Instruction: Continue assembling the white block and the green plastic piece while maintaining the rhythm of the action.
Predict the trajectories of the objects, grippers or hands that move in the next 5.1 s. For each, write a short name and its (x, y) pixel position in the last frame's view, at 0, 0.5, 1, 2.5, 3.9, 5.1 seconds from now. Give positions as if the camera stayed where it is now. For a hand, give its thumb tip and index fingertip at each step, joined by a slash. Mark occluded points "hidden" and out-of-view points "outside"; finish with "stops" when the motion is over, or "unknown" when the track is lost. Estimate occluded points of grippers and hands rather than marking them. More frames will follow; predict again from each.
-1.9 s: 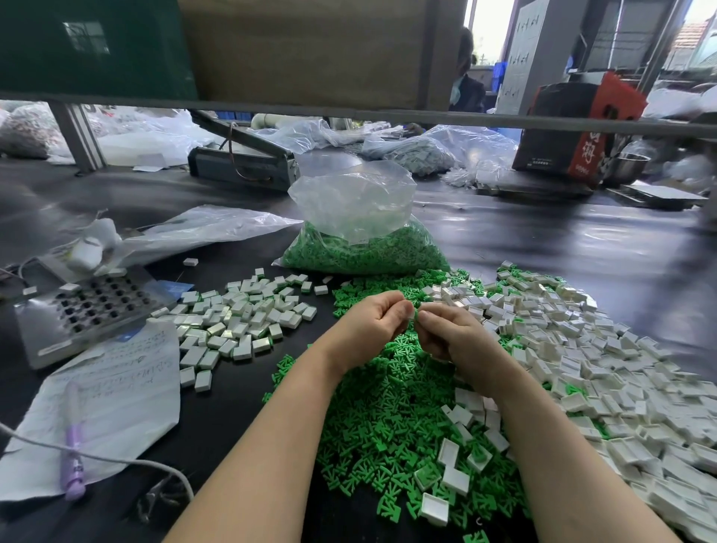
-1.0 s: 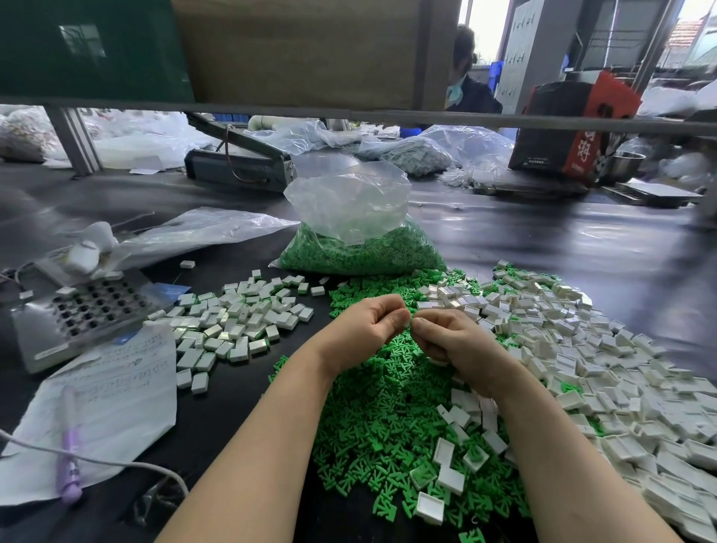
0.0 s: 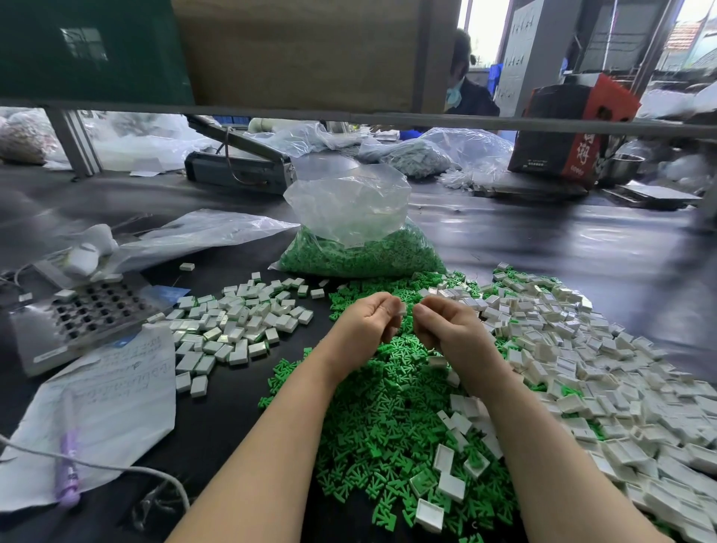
left hand: (399, 297)/(401, 322) (401, 303)/(392, 326) (407, 316)/(399, 336) (402, 315)/(407, 313) (405, 311)/(410, 304) (403, 308)/(398, 327)
right hand: (414, 308)/(418, 329) (404, 316)/(408, 341) (404, 326)/(409, 347) (411, 308)/(410, 338) (419, 304)/(411, 308) (407, 314)/(413, 340)

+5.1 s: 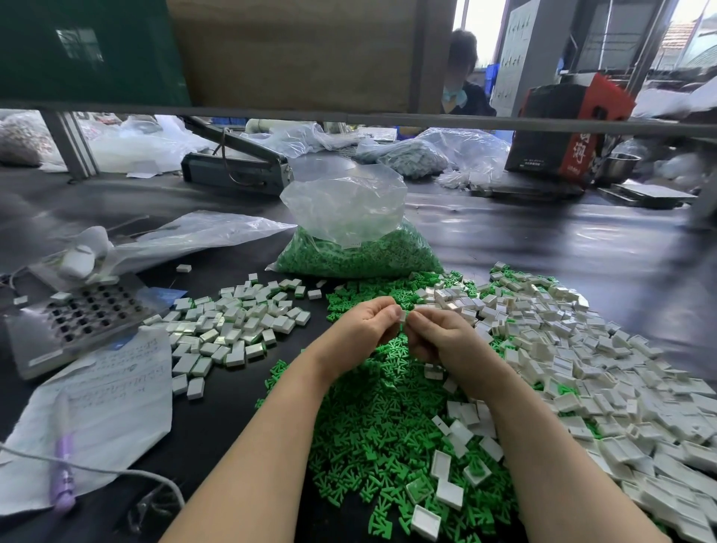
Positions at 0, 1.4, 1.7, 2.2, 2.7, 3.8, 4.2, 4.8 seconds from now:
left hand: (399, 308)/(395, 327) (398, 309)/(389, 329) (400, 310)/(394, 330) (399, 327)/(389, 345) (402, 312)/(394, 332) stops
right hand: (404, 314)/(409, 340) (403, 316)/(403, 342) (402, 316)/(409, 344) (394, 337)/(402, 359) (404, 316)/(406, 342) (407, 315)/(417, 343) stops

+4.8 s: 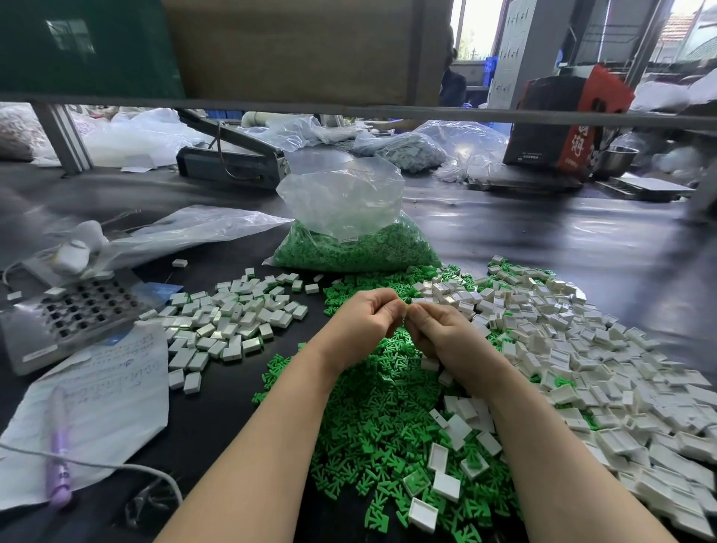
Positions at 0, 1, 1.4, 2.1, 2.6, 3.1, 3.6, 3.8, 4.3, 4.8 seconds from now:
left hand: (402, 304)/(396, 324) (402, 311)/(394, 331) (400, 305)/(393, 328) (396, 296)/(394, 321) (396, 296)/(388, 320) (396, 298)/(388, 321) (401, 307)/(395, 328) (400, 312)/(392, 332) (396, 307)/(402, 323) (398, 305)/(403, 300)
right hand: (406, 307)/(414, 335) (402, 314)/(414, 339) (401, 309)/(412, 338) (407, 305)/(409, 317) (399, 307)/(400, 327) (402, 307)/(407, 333) (401, 315)/(413, 338) (400, 319)/(410, 343) (403, 309)/(410, 335) (410, 300)/(399, 331)

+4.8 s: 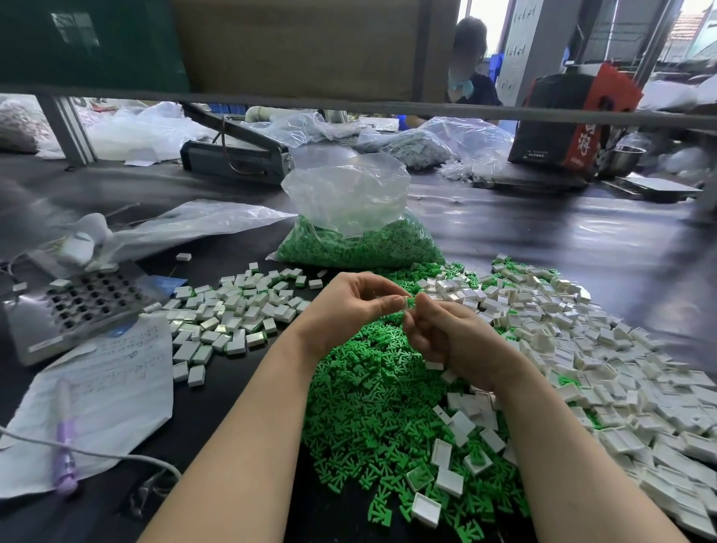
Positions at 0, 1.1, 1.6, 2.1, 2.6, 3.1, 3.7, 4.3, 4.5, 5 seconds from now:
left hand: (403, 301)/(408, 297) (407, 299)/(412, 297) (405, 296)/(400, 321) (407, 305)/(402, 324) (407, 313)/(407, 328) (406, 318)/(411, 328) (404, 316)/(417, 313) (404, 294)/(397, 324) (404, 295)/(393, 324) (408, 299)/(405, 327)
right hand: (415, 296)/(403, 328) (415, 293)/(403, 319) (413, 297)/(415, 324) (410, 308)/(420, 331) (405, 316)/(418, 339) (403, 319)/(410, 342) (403, 318)/(411, 342) (408, 306)/(409, 330) stops

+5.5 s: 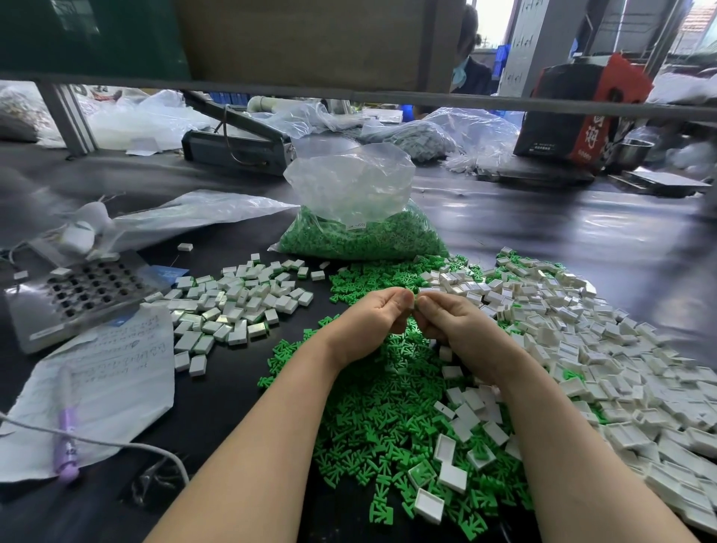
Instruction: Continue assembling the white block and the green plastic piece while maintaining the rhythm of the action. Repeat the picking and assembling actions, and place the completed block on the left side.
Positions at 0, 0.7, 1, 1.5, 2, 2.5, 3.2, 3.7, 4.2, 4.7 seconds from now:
white plastic block (first): (414, 300) (415, 291) (420, 289) (419, 293) (416, 297) (402, 370) (381, 486) stops
small green plastic piece (first): hidden (418, 292) (422, 290) (422, 294) (418, 297) (428, 371) hidden hidden hidden hidden
white plastic block (second): hidden hidden hidden hidden hidden hidden hidden hidden (424, 295) (402, 275)
left hand: (411, 291)/(410, 317) (409, 293)/(415, 286) (414, 291)/(423, 282) (412, 293)/(423, 280) (414, 299)/(420, 293) (420, 371)/(429, 370) (438, 422)/(426, 427) (410, 311)/(407, 298) (428, 308)/(426, 289) (412, 286)/(412, 270)
right hand: (413, 302)/(411, 323) (422, 281)/(401, 311) (426, 279)/(396, 296) (426, 282)/(406, 299) (417, 283)/(398, 308) (438, 270)/(412, 306) (437, 292)/(434, 307) (471, 316)/(462, 300) (423, 292)/(431, 285) (396, 332)/(393, 318)

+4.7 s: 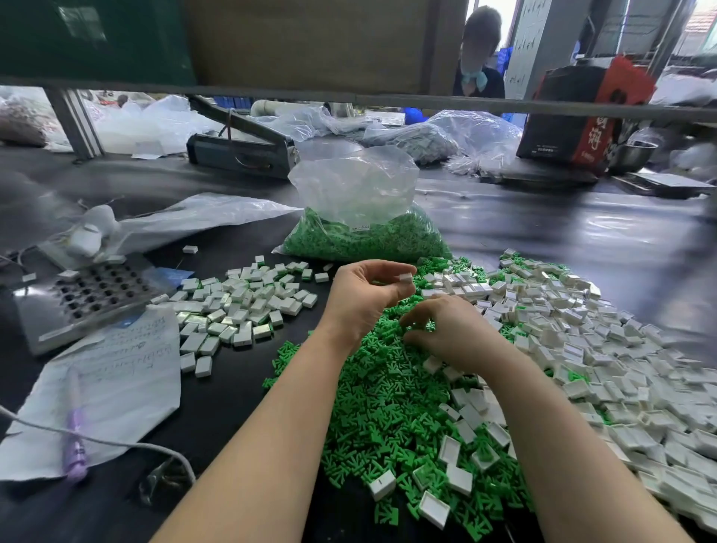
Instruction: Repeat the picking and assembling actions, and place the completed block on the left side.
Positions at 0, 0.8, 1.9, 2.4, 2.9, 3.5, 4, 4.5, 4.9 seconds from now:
white plastic block (second): (406, 277) (402, 275) (416, 274) (422, 282) (422, 281) (415, 288) (415, 302) hidden hidden
small green plastic piece (second): hidden (423, 290) (426, 277) (435, 276) (428, 279) (425, 289) (420, 302) (420, 307) (419, 309)
left hand: (416, 287)/(416, 272) (405, 277)/(397, 271) (418, 277)/(417, 273) (426, 284)/(425, 282) (423, 281)/(422, 279) (413, 286)/(415, 294) (412, 301)/(412, 316) (418, 307)/(416, 322) (421, 310)/(416, 322)
right hand: (400, 334)/(397, 320) (423, 291)/(426, 291) (432, 282)/(426, 268) (438, 272)/(439, 266) (431, 275)/(433, 277) (425, 292)/(424, 307) (420, 303)/(422, 323) (419, 312)/(428, 332) (418, 315)/(428, 335)

